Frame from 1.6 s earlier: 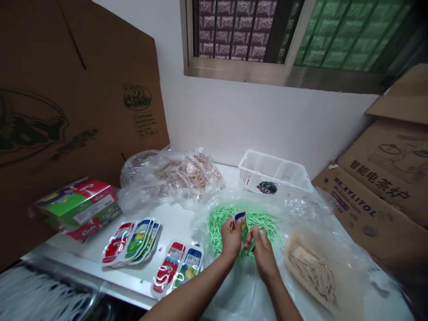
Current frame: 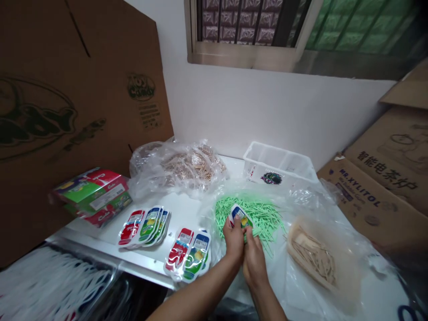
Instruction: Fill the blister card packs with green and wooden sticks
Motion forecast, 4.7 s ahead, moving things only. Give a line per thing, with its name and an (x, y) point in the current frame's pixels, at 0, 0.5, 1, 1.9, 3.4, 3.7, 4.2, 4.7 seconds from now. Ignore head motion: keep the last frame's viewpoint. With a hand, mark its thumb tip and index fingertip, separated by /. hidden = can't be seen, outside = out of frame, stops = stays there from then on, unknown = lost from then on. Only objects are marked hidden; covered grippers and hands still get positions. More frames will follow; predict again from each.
red and green twin candy pack: (239, 219) (237, 223) (237, 229) (238, 250) (246, 257) (246, 257) (244, 233) (232, 230)
small bunch of green sticks: (249, 234) (258, 229) (254, 228) (245, 226) (250, 230) (249, 231) hidden hidden
left hand: (239, 215)/(240, 219) (243, 225)/(239, 230) (242, 229)/(239, 231) (251, 233)/(241, 239) (256, 238)/(250, 244) (256, 240)/(251, 246) (254, 238)/(250, 240) (245, 237)/(239, 231)
right hand: (249, 228)/(241, 228) (256, 234)/(254, 235) unknown

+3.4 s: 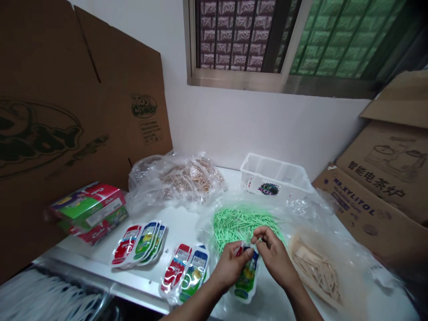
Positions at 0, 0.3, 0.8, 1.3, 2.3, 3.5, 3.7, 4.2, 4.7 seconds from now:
red and green twin candy pack: (246, 271) (246, 272) (243, 246) (231, 243) (242, 249) (270, 225) (296, 214) (326, 222) (306, 218)
small bunch of wooden sticks: hidden hidden hidden hidden hidden (315, 244) (313, 242) (329, 242) (318, 237)
left hand: (255, 250)/(250, 258) (255, 252)/(251, 260) (253, 250)/(249, 253) (244, 250)/(238, 244) (244, 239)/(244, 231) (270, 217)/(271, 227) (295, 217)/(300, 222) (325, 226)/(331, 230) (306, 217)/(309, 226)
right hand: (256, 239)/(254, 237) (254, 240)/(253, 242) (259, 238)/(252, 230) (256, 253)/(253, 243) (325, 263)/(328, 272) (320, 251)/(312, 245) (319, 252)/(311, 247) (333, 247)/(328, 243) (322, 240)/(310, 231)

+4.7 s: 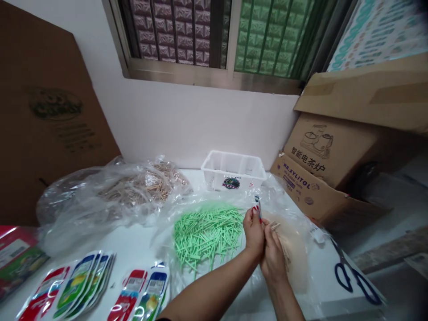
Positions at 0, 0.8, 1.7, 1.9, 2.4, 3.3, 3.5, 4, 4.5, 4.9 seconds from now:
red and green twin candy pack: (257, 209) (215, 241) (216, 248) (210, 289) (208, 289) (206, 301) (207, 298) (208, 301) (200, 277) (187, 264)
small bunch of wooden sticks: (267, 225) (225, 237) (219, 238) (215, 246) (201, 241) (200, 249) (201, 247) (202, 256) hidden hidden
left hand: (256, 209)/(261, 216) (222, 245)/(219, 240) (216, 260)/(217, 251) (215, 256)/(217, 262) (204, 253)/(210, 259) (203, 258)/(211, 264) (203, 259)/(212, 265) (203, 262)/(213, 268) (201, 269)/(207, 266) (179, 277)/(187, 239)
right hand: (270, 226)/(262, 220) (231, 245)/(230, 248) (231, 248)/(220, 243) (220, 248)/(211, 239) (211, 246)/(213, 250) (203, 244)/(203, 248) (205, 243)/(206, 250) (204, 244)/(204, 252) (204, 262)/(200, 237) (209, 252)/(203, 249)

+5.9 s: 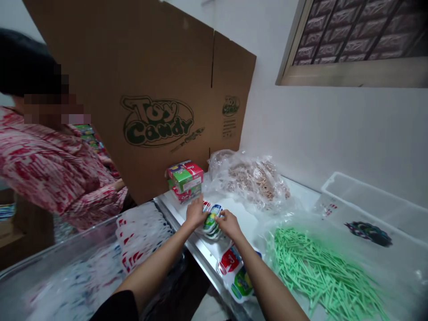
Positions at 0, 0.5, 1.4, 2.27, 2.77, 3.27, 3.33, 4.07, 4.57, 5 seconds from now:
red and green twin candy pack: (237, 270) (243, 267) (296, 284) (301, 252) (326, 241) (313, 236) (313, 237) (347, 241) (342, 240) (336, 240)
small bunch of green sticks: hidden hidden hidden hidden hidden hidden (332, 280) (338, 271) (344, 264) (350, 270)
left hand: (207, 210)/(205, 196) (242, 251)/(237, 239) (302, 271)/(295, 274) (302, 238)/(297, 246) (320, 227)/(318, 235) (310, 228)/(307, 234) (310, 229)/(308, 234) (339, 236)/(338, 242) (333, 233)/(333, 243) (328, 232)/(323, 245)
right hand: (216, 215)/(218, 212) (258, 262)/(258, 269) (319, 286)/(311, 292) (343, 261)/(340, 261) (348, 273)/(341, 267) (332, 280)/(339, 289) (333, 278)/(338, 286) (339, 272)/(330, 266) (346, 255)/(332, 250) (352, 269)/(340, 268)

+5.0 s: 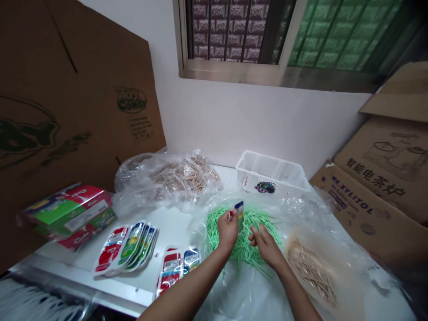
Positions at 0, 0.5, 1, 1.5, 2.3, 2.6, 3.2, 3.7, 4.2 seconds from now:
red and green twin candy pack: (237, 215) (237, 217) (234, 224) (231, 232) (231, 238) (231, 239) (233, 244) (231, 243) (241, 250)
small bunch of green sticks: (255, 229) (247, 233) (254, 226) (249, 228) (244, 232) (244, 230) (244, 234) (244, 238) (247, 242)
right hand: (254, 228)/(250, 231) (252, 238)/(248, 238) (255, 233)/(254, 236) (253, 235)/(255, 240) (250, 238)/(253, 243) (250, 237)/(251, 242) (250, 246)/(249, 244) (247, 247)/(251, 254) (252, 251)/(235, 226)

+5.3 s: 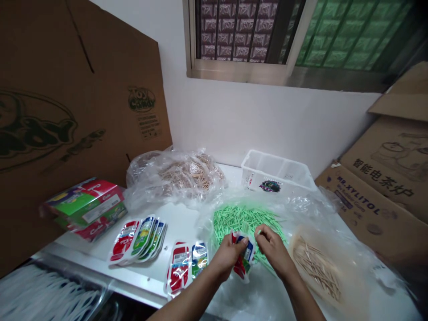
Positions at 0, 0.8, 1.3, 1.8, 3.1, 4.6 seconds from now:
red and green twin candy pack: (243, 256) (246, 259) (248, 260) (248, 261) (252, 244) (325, 223)
left hand: (252, 238)/(248, 246) (254, 242)/(251, 248) (254, 242)/(253, 247) (253, 242)/(254, 248) (253, 240)/(243, 253) (319, 226)/(325, 222)
right hand: (255, 233)/(255, 237) (253, 233)/(251, 231) (256, 233)/(253, 227) (253, 234)/(252, 237) (314, 269)/(323, 267) (324, 251)/(315, 249)

